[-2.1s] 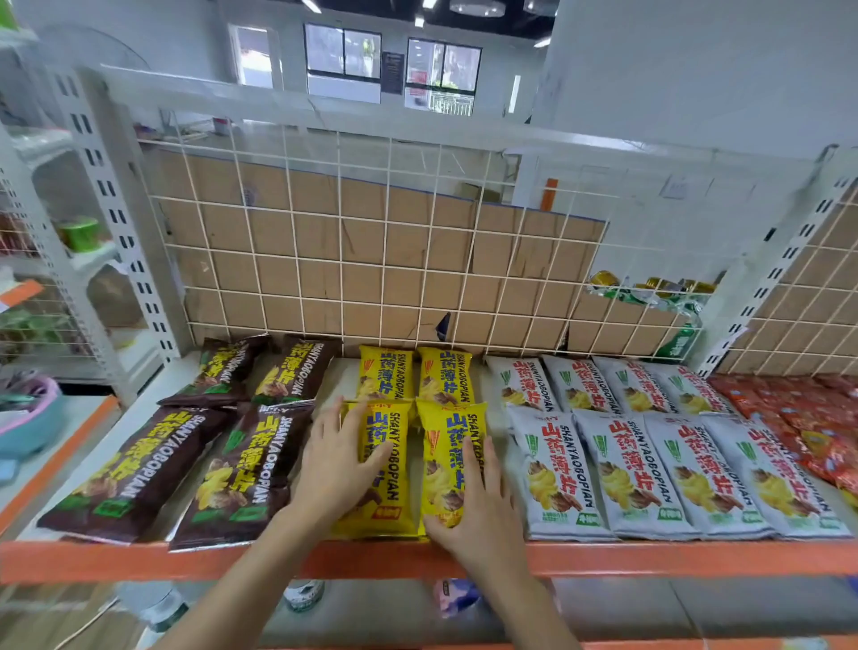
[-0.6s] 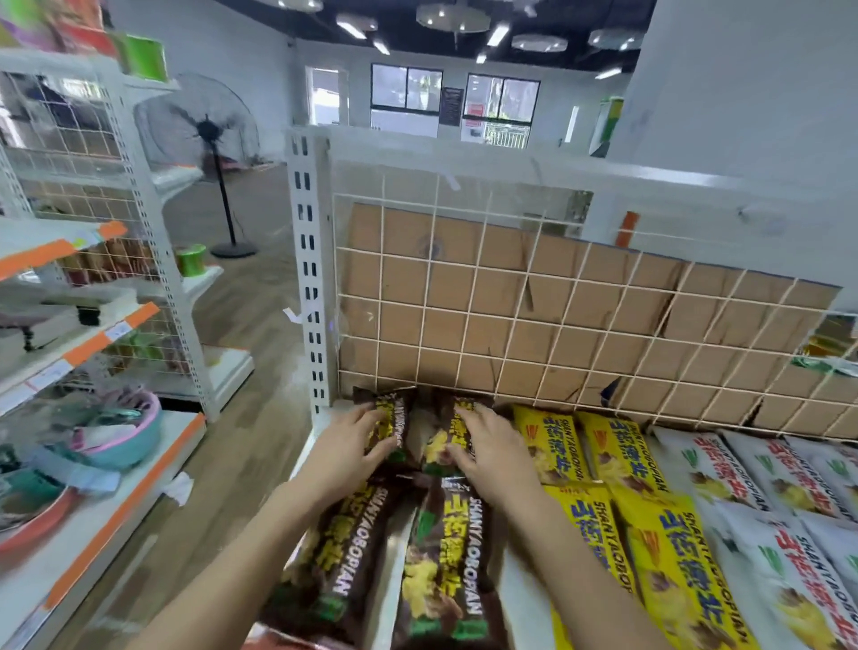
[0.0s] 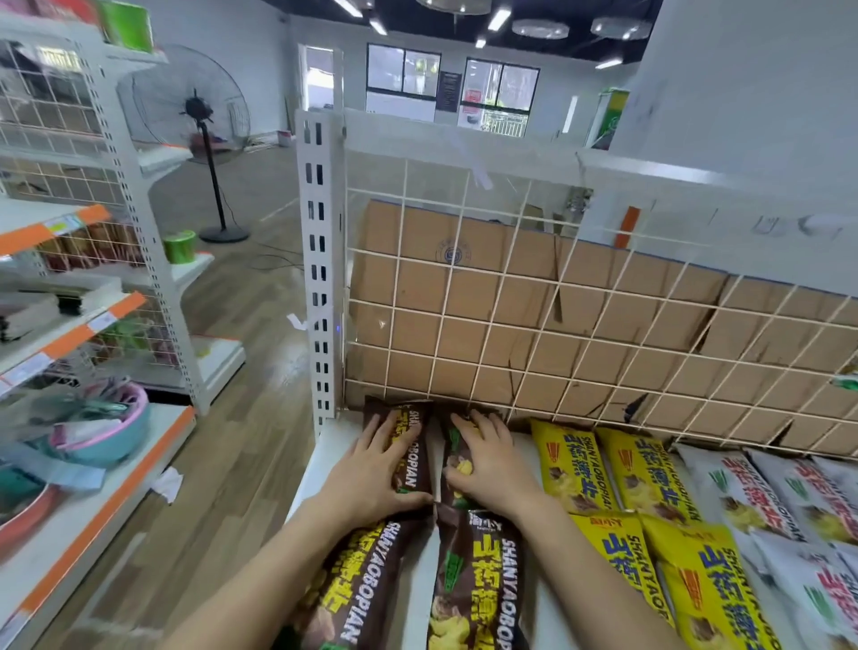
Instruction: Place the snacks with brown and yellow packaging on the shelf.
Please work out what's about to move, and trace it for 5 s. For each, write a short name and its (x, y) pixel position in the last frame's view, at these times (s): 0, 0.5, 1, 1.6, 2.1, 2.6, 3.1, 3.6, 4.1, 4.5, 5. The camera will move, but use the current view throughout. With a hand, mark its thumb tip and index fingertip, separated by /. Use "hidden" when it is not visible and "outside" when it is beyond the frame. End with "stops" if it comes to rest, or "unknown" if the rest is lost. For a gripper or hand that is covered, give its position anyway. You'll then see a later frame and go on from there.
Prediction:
brown chip bag: (355, 583) (355, 583) (355, 583) (355, 583) (355, 583) (355, 583) (355, 583) (342, 620) (355, 612) (361, 606) (378, 575)
brown chip bag: (477, 587) (477, 587) (477, 587) (477, 587) (477, 587) (477, 587) (477, 587) (478, 623) (480, 612) (497, 617) (489, 594)
left hand: (441, 505)/(420, 415) (427, 447)/(420, 400) (435, 466)/(402, 396) (430, 487)/(384, 411) (431, 482)/(398, 409) (435, 471)/(425, 405) (433, 443)/(418, 399) (410, 540)/(393, 468) (388, 593)/(366, 502) (385, 579)/(370, 488) (418, 556)/(375, 482)
right hand: (444, 462)/(452, 406) (446, 447)/(449, 408) (448, 417)/(445, 391) (387, 406)/(381, 398) (403, 392)/(396, 396) (440, 446)/(452, 402) (444, 440)/(450, 402) (467, 529)/(484, 475) (444, 617)/(489, 520) (472, 617)/(506, 525) (450, 597)/(491, 518)

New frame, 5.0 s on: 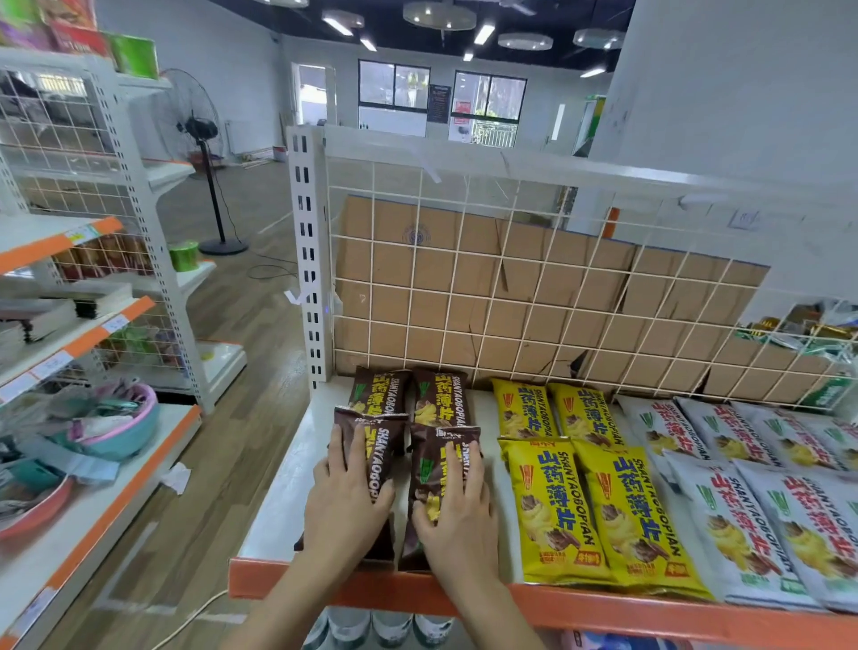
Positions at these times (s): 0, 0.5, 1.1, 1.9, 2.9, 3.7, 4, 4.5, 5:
brown chip bag: (359, 482) (358, 495) (358, 495) (358, 495) (358, 495) (365, 494) (369, 498) (361, 494) (364, 487)
left hand: (391, 469)/(357, 415) (426, 414)/(424, 414) (438, 428)/(438, 431) (436, 418)/(438, 420) (460, 434)/(452, 412) (397, 494)/(382, 423) (399, 500)/(376, 429) (374, 458)/(360, 414) (383, 458)/(384, 425)
right hand: (414, 494)/(447, 438) (404, 507)/(454, 439) (392, 515)/(459, 491) (398, 536)/(472, 508) (400, 519)/(484, 498) (362, 418)/(368, 422) (363, 416)/(368, 424) (429, 411)/(436, 387) (540, 516)/(565, 491)

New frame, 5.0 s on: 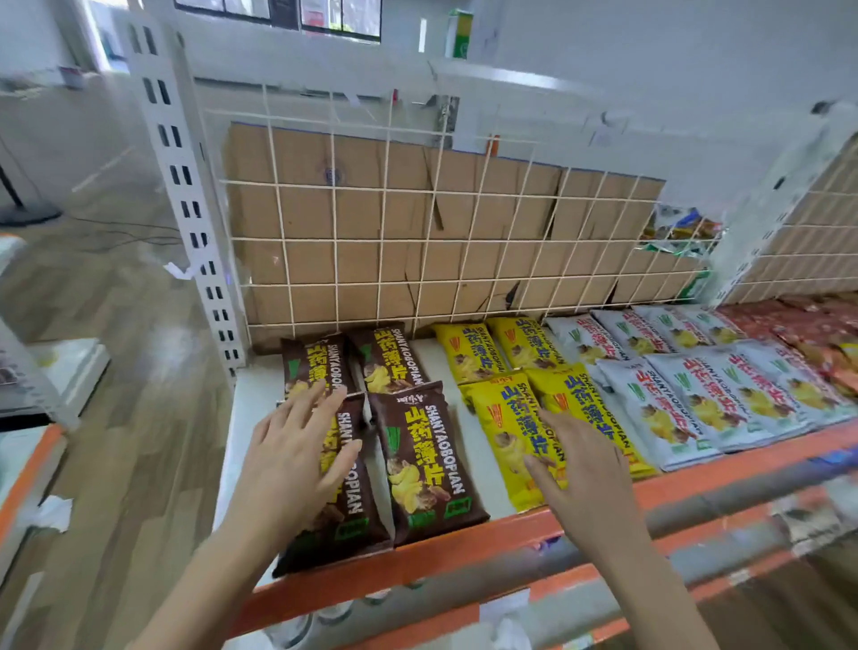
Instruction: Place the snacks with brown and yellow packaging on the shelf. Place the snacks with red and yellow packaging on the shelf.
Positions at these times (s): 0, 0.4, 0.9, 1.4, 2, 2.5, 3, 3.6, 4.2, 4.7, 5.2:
yellow Konchew snack pouch: hidden hidden hidden hidden hidden (835, 370) (835, 370) (800, 380) (808, 348) (844, 307) outside
left hand: (355, 439)/(340, 402) (453, 463)/(437, 421) (633, 488)/(592, 438) (787, 509)/(729, 449) outside/(827, 356) (834, 358)/(788, 331) (845, 356)/(813, 332) (805, 341)/(789, 340) (795, 317)/(818, 318) (831, 277)/(844, 283) outside
right hand: (527, 452)/(537, 421) (671, 559)/(693, 523) outside outside outside outside outside outside/(841, 330) outside outside outside

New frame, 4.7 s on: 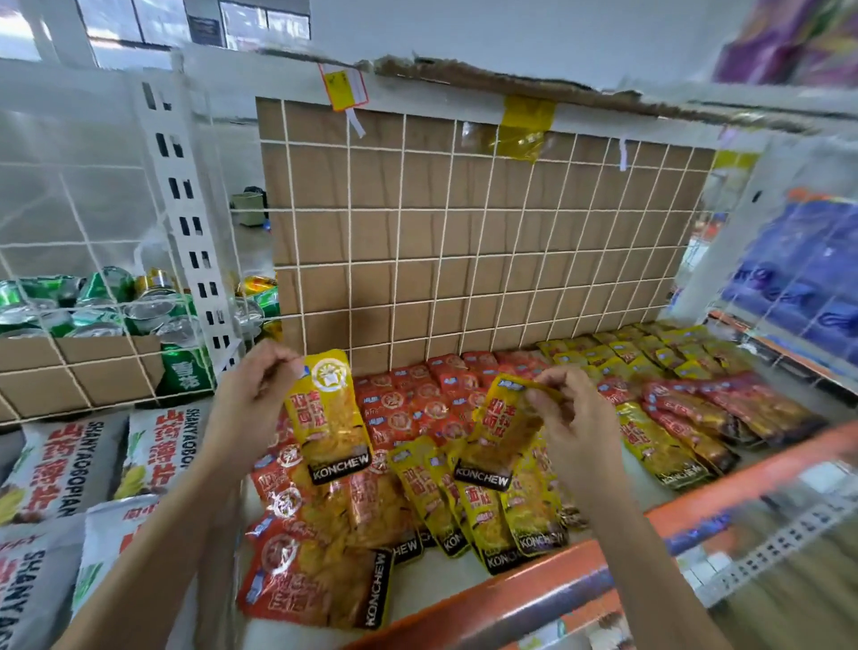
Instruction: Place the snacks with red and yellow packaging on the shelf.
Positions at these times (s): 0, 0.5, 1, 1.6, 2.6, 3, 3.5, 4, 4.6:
yellow Konchew snack pouch: (326, 415) (406, 472) (529, 455) (636, 451) (648, 446) (639, 450) stops
yellow Konchew snack pouch: (499, 432) (731, 555) (790, 491) (767, 429) (680, 438) (672, 449) stops
red Konchew snack pouch: hidden hidden (615, 397) (615, 397) (615, 397) (615, 397) (615, 397) (620, 394) (626, 364)
red Konchew snack pouch: hidden hidden (698, 408) (698, 408) hidden hidden (678, 411) (684, 407) (720, 379)
left hand: (300, 362)/(304, 376) (407, 402)/(407, 402) (511, 391)/(524, 387) (602, 403)/(612, 409) (649, 418)/(620, 385) (659, 398)/(615, 383) (620, 379)/(599, 364) (624, 398)/(607, 374) (613, 350)/(611, 334)
right hand: (525, 391)/(531, 392) (753, 491)/(760, 487) (789, 433)/(800, 436) (741, 386)/(766, 381) (653, 394)/(646, 388) (639, 399)/(632, 391) (666, 398)/(657, 375) (663, 403)/(663, 369) (714, 362)/(719, 350)

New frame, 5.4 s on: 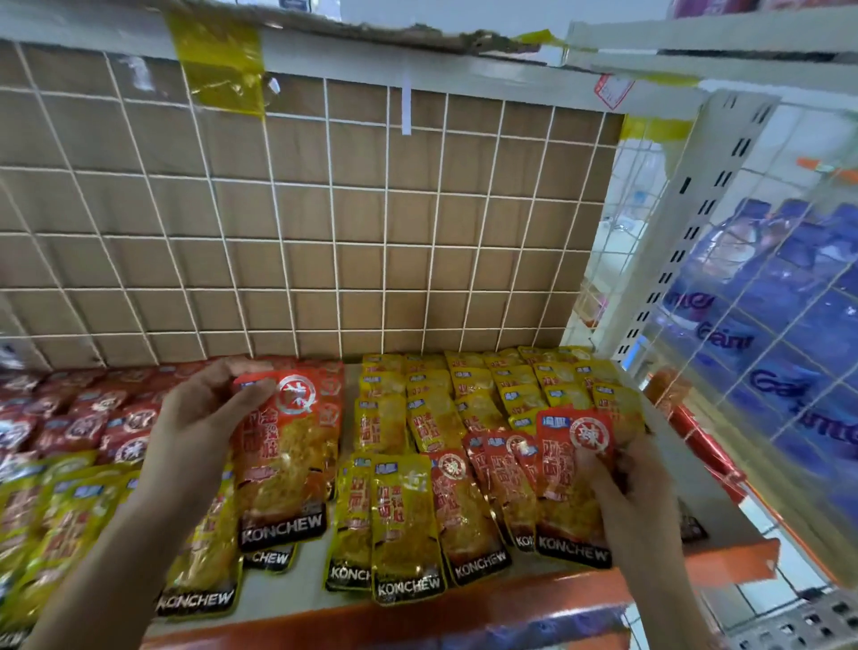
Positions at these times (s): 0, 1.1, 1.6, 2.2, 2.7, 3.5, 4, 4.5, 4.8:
red Konchew snack pouch: (280, 458) outside outside outside outside hidden hidden hidden hidden
red Konchew snack pouch: (574, 485) (129, 499) outside outside outside stops
yellow Konchew snack pouch: hidden outside outside outside outside (20, 521) (10, 514) outside outside
yellow Konchew snack pouch: hidden (129, 549) (129, 549) (129, 549) (129, 549) (149, 549) (158, 529) (231, 553) (229, 598)
left hand: (276, 386)/(282, 378) outside outside outside outside/(13, 441) (68, 486)/(84, 435) (56, 450)/(48, 446) outside outside
right hand: (576, 447)/(582, 450) (166, 453)/(171, 452) outside outside (47, 500)/(174, 466) (83, 529)/(148, 462) (134, 485)/(153, 449) (212, 512)/(224, 502) (215, 539)/(223, 542)

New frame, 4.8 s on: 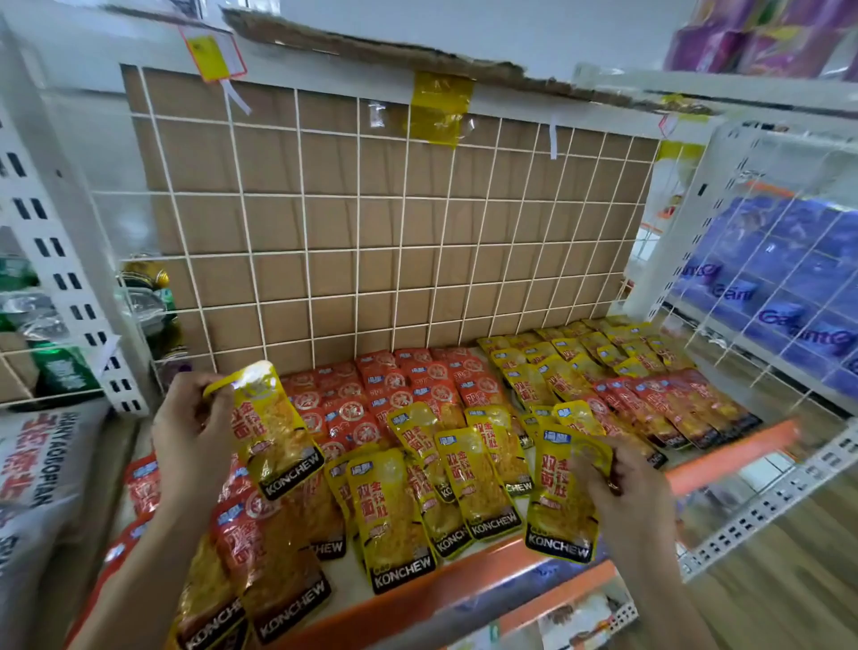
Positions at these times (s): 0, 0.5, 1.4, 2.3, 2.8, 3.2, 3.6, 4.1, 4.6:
yellow Konchew snack pouch: (269, 429) (384, 451) (676, 407) (653, 427) (670, 413) stops
yellow Konchew snack pouch: (566, 493) (642, 493) (677, 422) (662, 428) (648, 430) (648, 429) (650, 428) (644, 428) (642, 436)
red Konchew snack pouch: (624, 431) (624, 431) (624, 431) (624, 431) (627, 427) (624, 409) (612, 361) (579, 386) (594, 428)
left hand: (228, 388)/(233, 387) (343, 396)/(355, 395) (571, 387)/(576, 389) (598, 407)/(575, 388) (580, 394)/(588, 391) (578, 372)/(583, 373) (556, 332)/(563, 335) (520, 350)/(535, 351) (552, 382)/(560, 379)
right hand: (558, 452)/(572, 449) (643, 448)/(650, 454) (673, 386)/(679, 383) (684, 403)/(627, 371) (632, 413)/(630, 369) (636, 408)/(637, 368) (638, 405)/(639, 371) (635, 397)/(628, 382) (584, 421)/(580, 408)

